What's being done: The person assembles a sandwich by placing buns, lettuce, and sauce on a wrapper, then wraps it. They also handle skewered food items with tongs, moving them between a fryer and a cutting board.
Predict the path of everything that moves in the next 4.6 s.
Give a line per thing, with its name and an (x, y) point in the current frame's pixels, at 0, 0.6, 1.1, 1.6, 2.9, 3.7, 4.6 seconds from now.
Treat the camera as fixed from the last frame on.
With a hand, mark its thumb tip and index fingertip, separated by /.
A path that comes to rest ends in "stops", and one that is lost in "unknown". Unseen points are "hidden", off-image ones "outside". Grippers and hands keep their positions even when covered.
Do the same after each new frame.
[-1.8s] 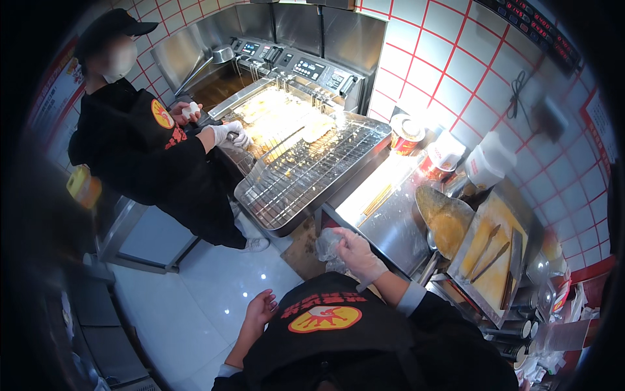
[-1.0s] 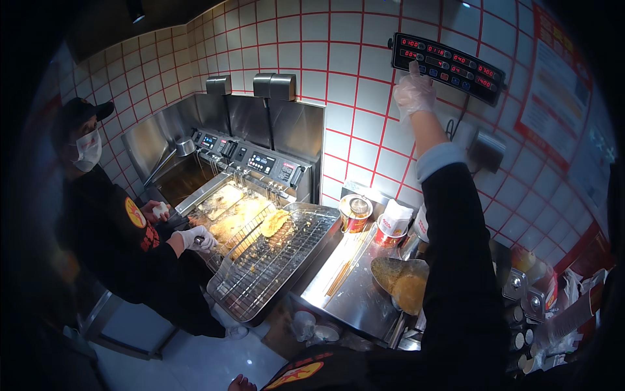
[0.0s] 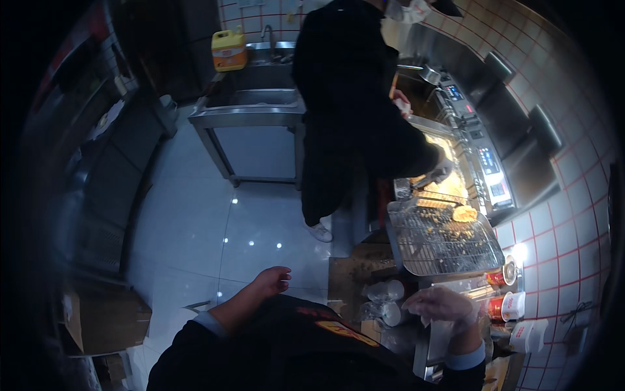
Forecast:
left hand: (285, 271)/(286, 272) (188, 215)/(189, 216) (146, 180)/(147, 178) (124, 137)/(124, 136) (162, 104)/(164, 102) (192, 78)/(194, 74) (200, 68)/(205, 65)
right hand: (417, 305)/(410, 305) (242, 193)/(248, 194) (163, 116)/(162, 118) (156, 93)/(157, 96) (130, 95)/(133, 97) (148, 83)/(151, 85) (162, 70)/(165, 72)

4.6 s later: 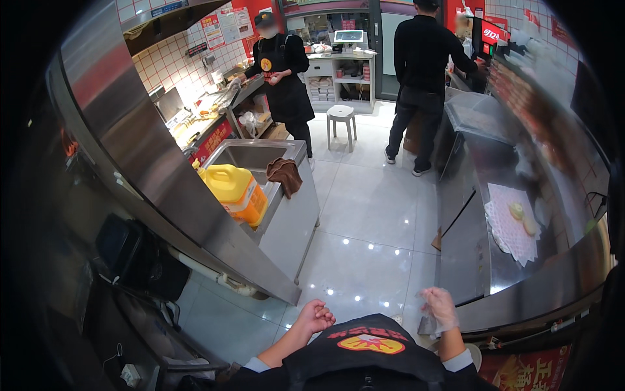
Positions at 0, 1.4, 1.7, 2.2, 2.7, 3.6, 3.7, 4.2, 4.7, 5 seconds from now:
top burger bun: (529, 226) (529, 226) (529, 226) (529, 226) (529, 226) (528, 230) (526, 232) (532, 205) (515, 202) (519, 209)
left hand: (322, 303)/(312, 311) (299, 309)/(297, 315) (299, 311)/(301, 314) (297, 313)/(295, 319) (315, 299)/(309, 306) (398, 220)/(396, 223) (403, 219)/(402, 221) (430, 211)/(428, 211) (482, 185)/(479, 188) (485, 201)/(481, 200)
right hand: (425, 291)/(420, 296) (409, 290)/(403, 295) (409, 293)/(403, 297) (394, 298)/(389, 303) (413, 303)/(407, 308) (533, 233)/(536, 240) (529, 233)/(535, 241) (533, 206)/(535, 206) (509, 204)/(516, 199) (511, 211)/(519, 207)

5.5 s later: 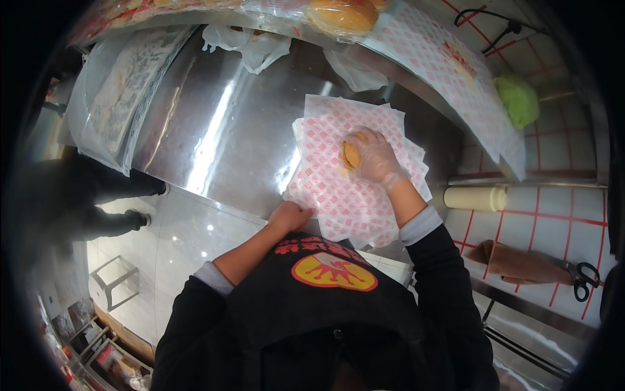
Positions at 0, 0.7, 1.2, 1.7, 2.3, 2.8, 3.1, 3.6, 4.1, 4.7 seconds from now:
pink-patterned burger wrapper: (347, 166) (350, 171) (362, 164) (357, 152) (358, 149) (352, 149) (367, 150) (367, 154) (360, 160) (355, 179)
left hand: (317, 208)/(303, 224) (329, 188)/(324, 198) (361, 135)/(364, 137) (357, 177)/(361, 141) (346, 150)/(334, 118) (348, 108)/(345, 112) (363, 152)/(364, 148) (362, 173)/(368, 169) (370, 210)/(382, 196) (346, 220)/(357, 211)
right hand: (357, 169)/(347, 138) (363, 163)/(362, 144) (375, 142)/(370, 145) (371, 136)/(373, 139) (362, 175)/(357, 148) (365, 167)/(355, 149) (366, 172)/(356, 159) (364, 170)/(387, 140) (373, 170)/(371, 163) (360, 195)/(356, 190)

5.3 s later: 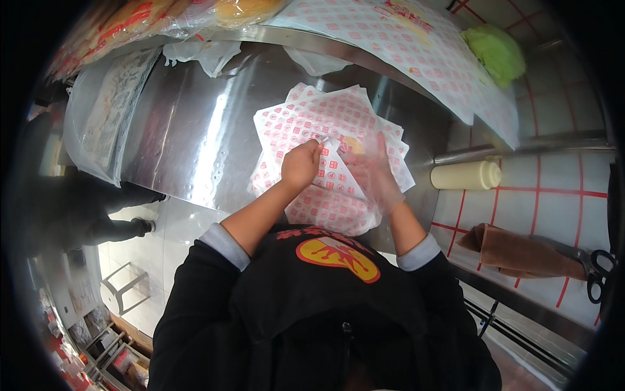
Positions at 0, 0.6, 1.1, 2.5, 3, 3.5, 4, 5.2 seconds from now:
pink-patterned burger wrapper: (333, 168) (331, 170) (329, 188) (319, 182) (322, 190) (327, 194) (322, 201) (310, 178)
left hand: (321, 145)/(315, 152) (320, 147)/(316, 148) (327, 178)/(325, 169) (317, 181)/(315, 175) (320, 184)/(312, 173) (324, 208)/(319, 201) (319, 218)/(314, 210) (304, 198)/(307, 155)
right hand: (357, 160)/(361, 143) (329, 179)/(337, 165) (322, 193)/(328, 196) (323, 189)/(322, 171) (321, 197)/(323, 180) (330, 207)/(320, 174) (326, 217)/(330, 208) (308, 200)/(308, 150)

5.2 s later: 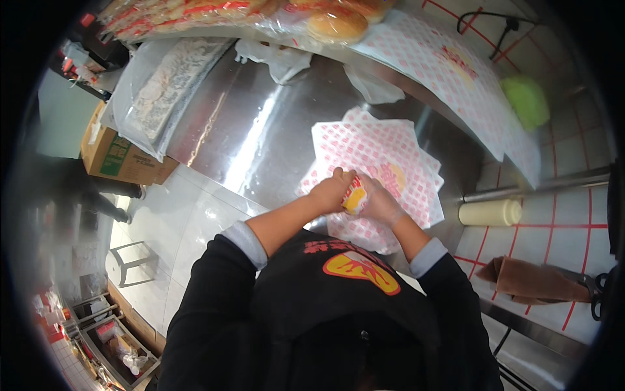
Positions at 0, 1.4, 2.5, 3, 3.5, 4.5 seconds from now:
pink-patterned burger wrapper: (353, 194) (257, 156) (126, 253) (83, 257) (69, 235) (52, 234)
left hand: (344, 211)/(354, 172) (264, 131)/(245, 116) (113, 253)/(122, 240) (76, 265)/(78, 248) (64, 244)/(67, 231) (59, 277)/(61, 277)
right hand: (349, 214)/(357, 168) (430, 204)/(432, 199) (119, 250)/(114, 239) (75, 258)/(74, 256) (62, 232)/(67, 235) (49, 228)/(52, 229)

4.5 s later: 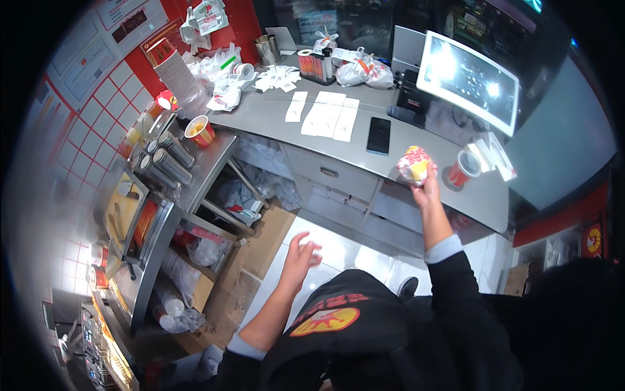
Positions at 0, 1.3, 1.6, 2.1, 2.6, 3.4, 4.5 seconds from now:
pink-patterned burger wrapper: (415, 166) (414, 137) stops
long order receipt: (317, 113) (322, 118) (318, 113) (313, 112) (311, 110) (311, 111) (305, 101)
long order receipt: (331, 115) (338, 119) (333, 115) (328, 114) (326, 115) (325, 113) (317, 100)
medium order receipt: (346, 119) (346, 119) (346, 119) (346, 119) (339, 112) (335, 110) (328, 102)
left hand: (309, 242)/(308, 233) (245, 156)/(248, 156) (256, 144)/(258, 145) (307, 137)/(313, 125) (309, 141)/(314, 129) (306, 145)/(313, 133) (246, 174)/(247, 167)
right hand: (433, 161)/(421, 159) (304, 129)/(316, 116) (306, 122)/(316, 113) (320, 129)/(324, 119) (323, 129)/(335, 117) (315, 131)/(321, 118) (300, 114)/(300, 111)

